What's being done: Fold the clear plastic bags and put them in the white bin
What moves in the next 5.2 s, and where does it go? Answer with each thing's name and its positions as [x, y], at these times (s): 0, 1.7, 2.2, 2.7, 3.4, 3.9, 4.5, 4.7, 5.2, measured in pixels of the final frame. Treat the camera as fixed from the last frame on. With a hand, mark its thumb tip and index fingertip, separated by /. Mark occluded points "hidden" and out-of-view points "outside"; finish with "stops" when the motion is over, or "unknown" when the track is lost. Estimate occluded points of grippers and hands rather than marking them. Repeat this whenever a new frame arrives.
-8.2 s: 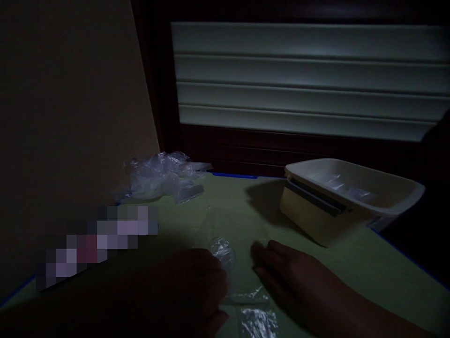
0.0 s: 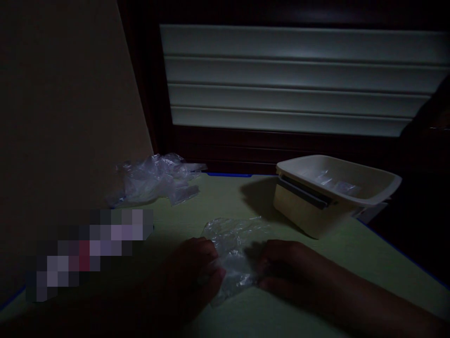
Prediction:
clear plastic bag: [235, 258] [238, 250] [242, 252] [240, 255] [234, 258] [234, 277] [242, 282] [241, 283] [240, 286]
left hand: [215, 270]/[218, 273] [232, 320]/[241, 302] unknown
right hand: [262, 281]/[257, 281] [272, 278]/[255, 257] [275, 307]/[276, 273] [267, 284]/[271, 286] [266, 246]/[255, 230] [261, 258]/[244, 252] [259, 240]/[251, 234] [260, 241]/[252, 242] [257, 234]/[252, 233]

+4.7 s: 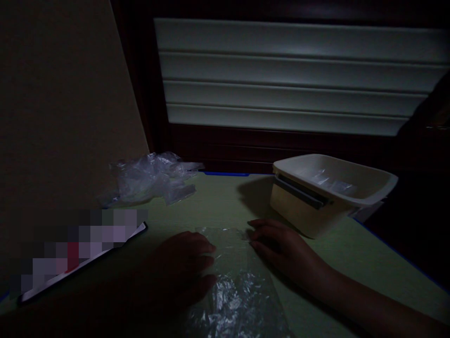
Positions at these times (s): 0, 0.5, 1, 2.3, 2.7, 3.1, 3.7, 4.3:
clear plastic bag: [235, 284] [234, 288] [237, 283] [236, 288] [236, 286] [233, 291] [237, 288] [238, 275]
left hand: [211, 278]/[217, 266] [204, 252]/[213, 239] [206, 245]/[207, 222] [195, 248]/[206, 252] [194, 257]/[206, 253] [195, 256]/[206, 253] [197, 251]/[208, 248] [205, 240]/[210, 228]
right hand: [255, 241]/[248, 243] [253, 234]/[248, 234] [264, 224]/[262, 230] [262, 244]/[248, 247] [260, 248]/[251, 252] [240, 242]/[226, 242] [278, 253]/[257, 246] [262, 234]/[261, 240]

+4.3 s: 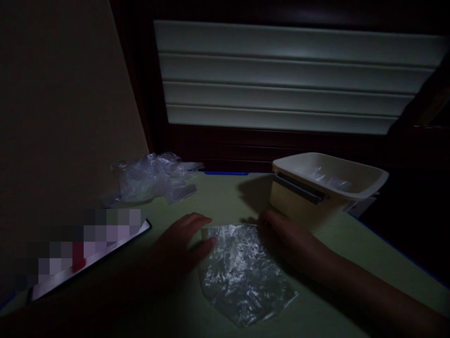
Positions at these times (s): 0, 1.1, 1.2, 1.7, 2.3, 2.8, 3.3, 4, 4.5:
clear plastic bag: [243, 269] [242, 272] [242, 274] [241, 278] [241, 281] [238, 277] [243, 264] [241, 265] [248, 262]
left hand: [210, 237]/[214, 225] [209, 246]/[207, 246] [207, 244]/[208, 246] [208, 246]/[212, 244] [204, 249]/[209, 260] [206, 261]/[204, 272] [201, 258]/[220, 260] stops
right hand: [264, 230]/[263, 236] [261, 238]/[265, 237] [262, 234]/[266, 239] [264, 249]/[264, 248] [274, 252]/[264, 265] [269, 261]/[254, 270] [267, 251]/[265, 264] [260, 251]/[246, 248] [278, 240]/[266, 240]

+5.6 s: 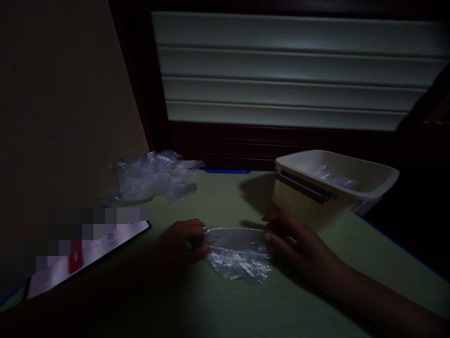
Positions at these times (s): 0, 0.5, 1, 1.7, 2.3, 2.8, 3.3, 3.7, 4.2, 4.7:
clear plastic bag: [238, 252] [239, 253] [239, 255] [242, 255] [238, 258] [235, 261] [232, 264] [233, 262] [232, 252] [232, 244]
left hand: [209, 245]/[204, 251] [211, 248]/[210, 250] [209, 248]/[215, 253] [193, 274]/[224, 264] [193, 277]/[219, 268] unknown
right hand: [266, 236]/[263, 230] [261, 243]/[254, 230] [263, 251]/[259, 250] [280, 243]/[257, 233] [247, 303]/[238, 249] [290, 256]/[274, 229] [253, 267]/[234, 267] [252, 269]/[239, 271] [252, 260]/[244, 269] [242, 269]/[238, 272]

